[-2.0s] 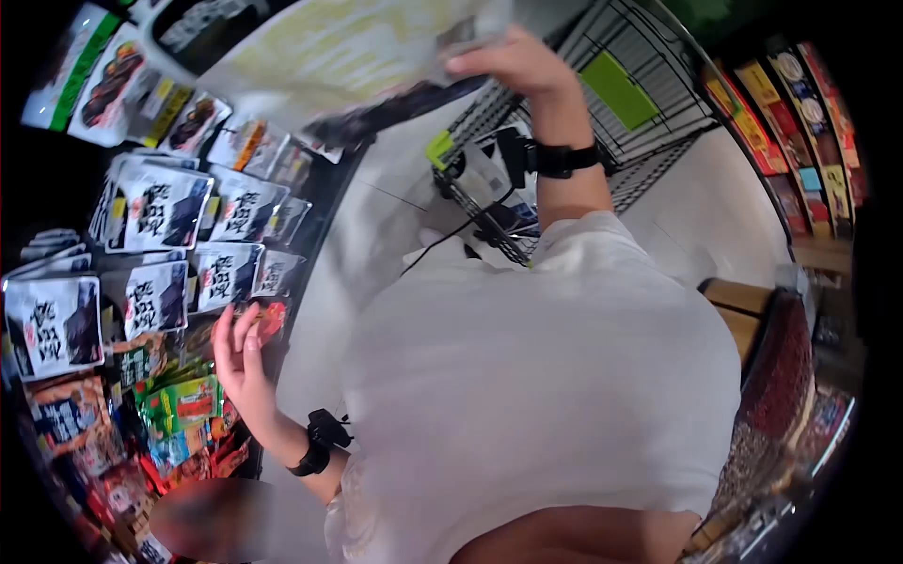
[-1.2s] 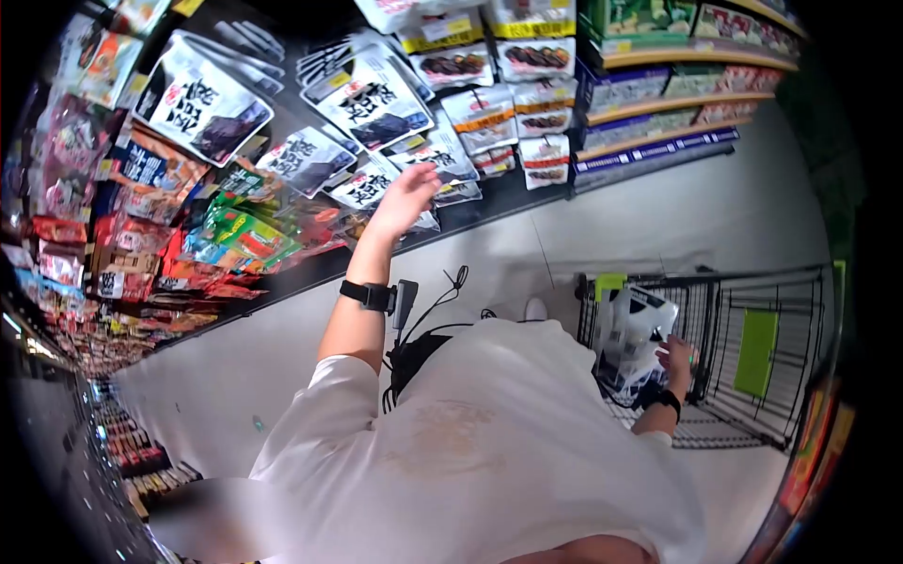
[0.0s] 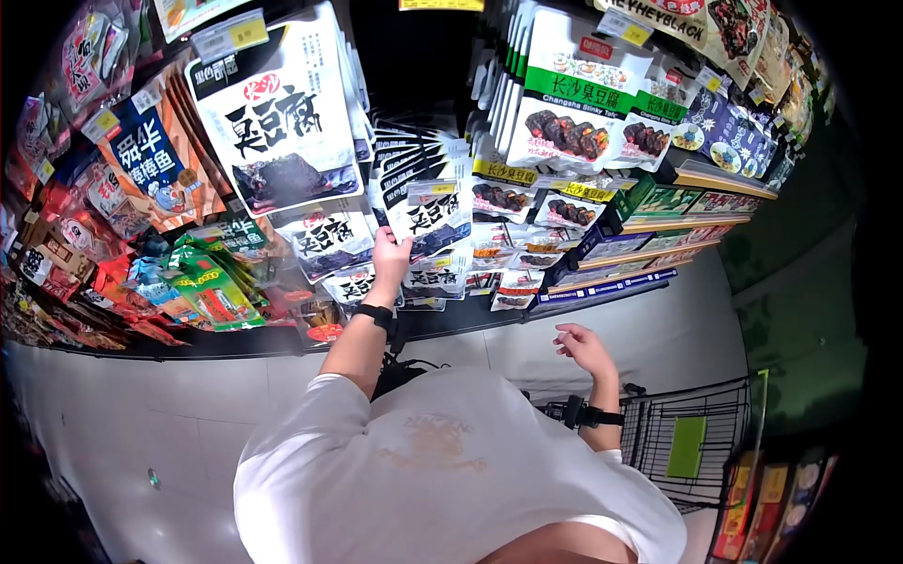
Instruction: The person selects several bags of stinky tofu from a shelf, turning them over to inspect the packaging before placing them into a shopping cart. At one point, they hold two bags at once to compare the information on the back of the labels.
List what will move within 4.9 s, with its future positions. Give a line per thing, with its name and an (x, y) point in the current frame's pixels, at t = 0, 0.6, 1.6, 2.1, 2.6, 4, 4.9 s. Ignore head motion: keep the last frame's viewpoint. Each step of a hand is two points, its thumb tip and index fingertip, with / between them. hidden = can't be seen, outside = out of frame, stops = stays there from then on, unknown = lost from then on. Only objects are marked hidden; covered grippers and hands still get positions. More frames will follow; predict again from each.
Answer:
white stinky tofu bag: (430, 211) (429, 211) (448, 255) (525, 316) (551, 321) (569, 328) (599, 355)
left hand: (410, 233)/(390, 228) (407, 225)/(384, 218) (406, 251)/(411, 245) (490, 327)/(498, 323) (528, 367)/(503, 332) (579, 400)/(571, 353) (581, 421)/(597, 387)
right hand: (565, 332)/(559, 326) (595, 378)/(589, 370) (565, 347)/(558, 343) (557, 363)/(550, 348) (576, 356)/(565, 349) (591, 385)/(585, 370) (633, 396)/(631, 374)

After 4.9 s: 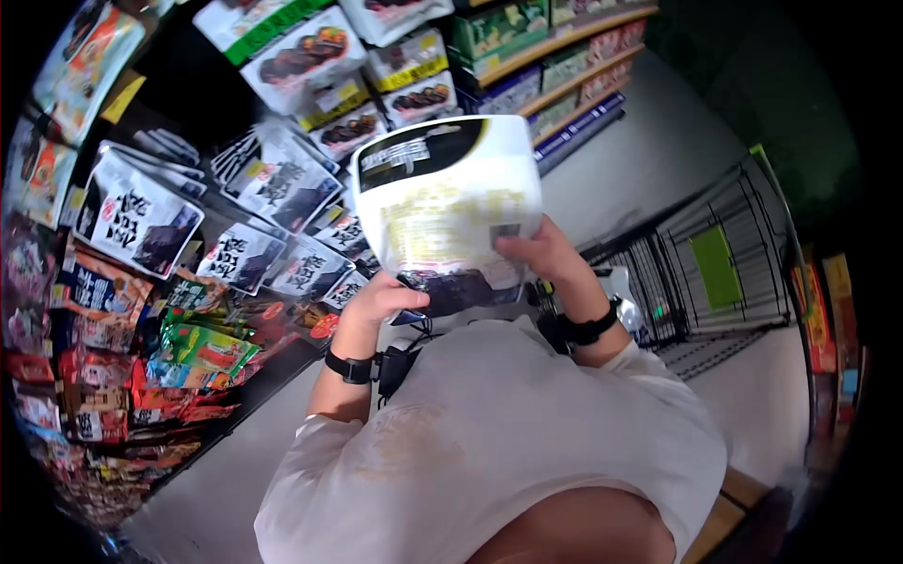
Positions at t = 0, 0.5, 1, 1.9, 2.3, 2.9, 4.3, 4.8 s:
white stinky tofu bag: (449, 214) (665, 262) (602, 304) (584, 302) (584, 302) hidden hidden hidden
white stinky tofu bag: (286, 180) (286, 180) (286, 180) (290, 181) (278, 201) (330, 239) (435, 181) (451, 200)
left hand: (423, 298)/(439, 251) (333, 263)/(338, 265) (294, 272)/(300, 274) (266, 205)/(265, 210) (250, 214)/(256, 217) (292, 253)/(301, 251) (410, 271)/(409, 247) (417, 262)/(428, 251)
right hand: (498, 240)/(486, 215) (683, 275)/(682, 272) (612, 321)/(620, 315) (628, 246)/(626, 240) (617, 228)/(614, 225) (562, 190)/(553, 189) (490, 218)/(473, 195) (501, 236)/(488, 216)

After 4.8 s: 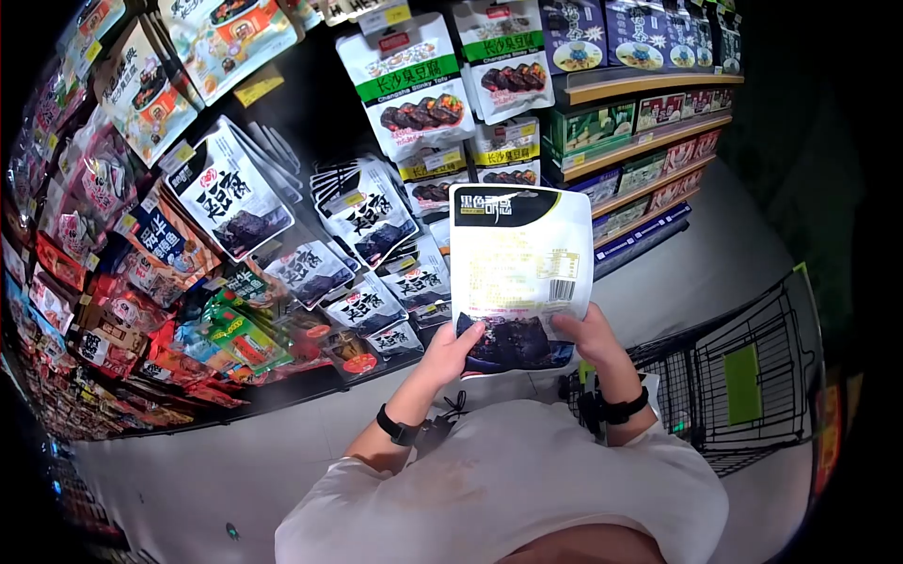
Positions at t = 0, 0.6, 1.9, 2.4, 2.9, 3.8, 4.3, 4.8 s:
white stinky tofu bag: (521, 278) (546, 273) (507, 266) (493, 272) (497, 269) (499, 255) (499, 250) (719, 333)
left hand: (482, 321)/(492, 314) (386, 281)/(404, 254) (209, 418)/(241, 355) unknown
right hand: (556, 317)/(548, 298) (560, 308)/(557, 271) (525, 296)/(529, 268) (515, 307)/(509, 274) (520, 301)/(515, 269) (525, 295)/(523, 263) (537, 288)/(532, 265) (710, 377)/(709, 369)

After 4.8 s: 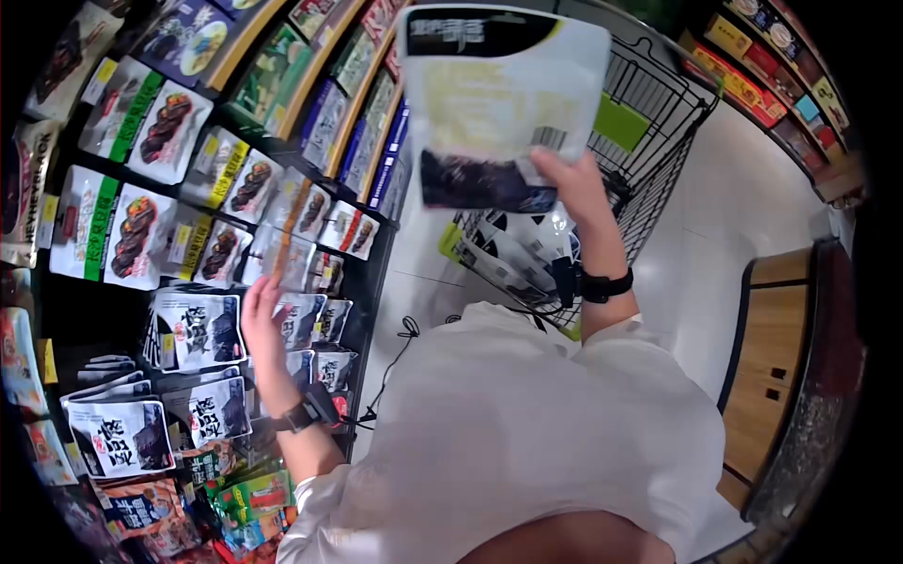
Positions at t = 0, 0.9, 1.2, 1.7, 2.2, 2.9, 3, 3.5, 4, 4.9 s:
white stinky tofu bag: (501, 110) (510, 212) (512, 240) hidden hidden hidden hidden hidden hidden hidden
white stinky tofu bag: (198, 331) (198, 331) (193, 338) (213, 336) (223, 349) (221, 294) (226, 288) (422, 148) (568, 165) (516, 220)
left hand: (268, 285)/(267, 272) (228, 359)/(226, 359) (204, 363)/(201, 371) (207, 347)/(211, 341) (218, 367)/(224, 348) (191, 344)/(171, 335) (193, 339)/(171, 324) (256, 301)/(240, 276) (223, 346)/(220, 342) (217, 351)/(210, 359)
right hand: (536, 153)/(531, 146) (542, 213)/(547, 208) (516, 201)/(521, 200) (352, 237)/(352, 232) (256, 348)/(223, 327) (290, 294)/(283, 270) (306, 287)/(297, 264) (467, 177)/(459, 169) (601, 177)/(587, 176) (443, 255)/(452, 233)

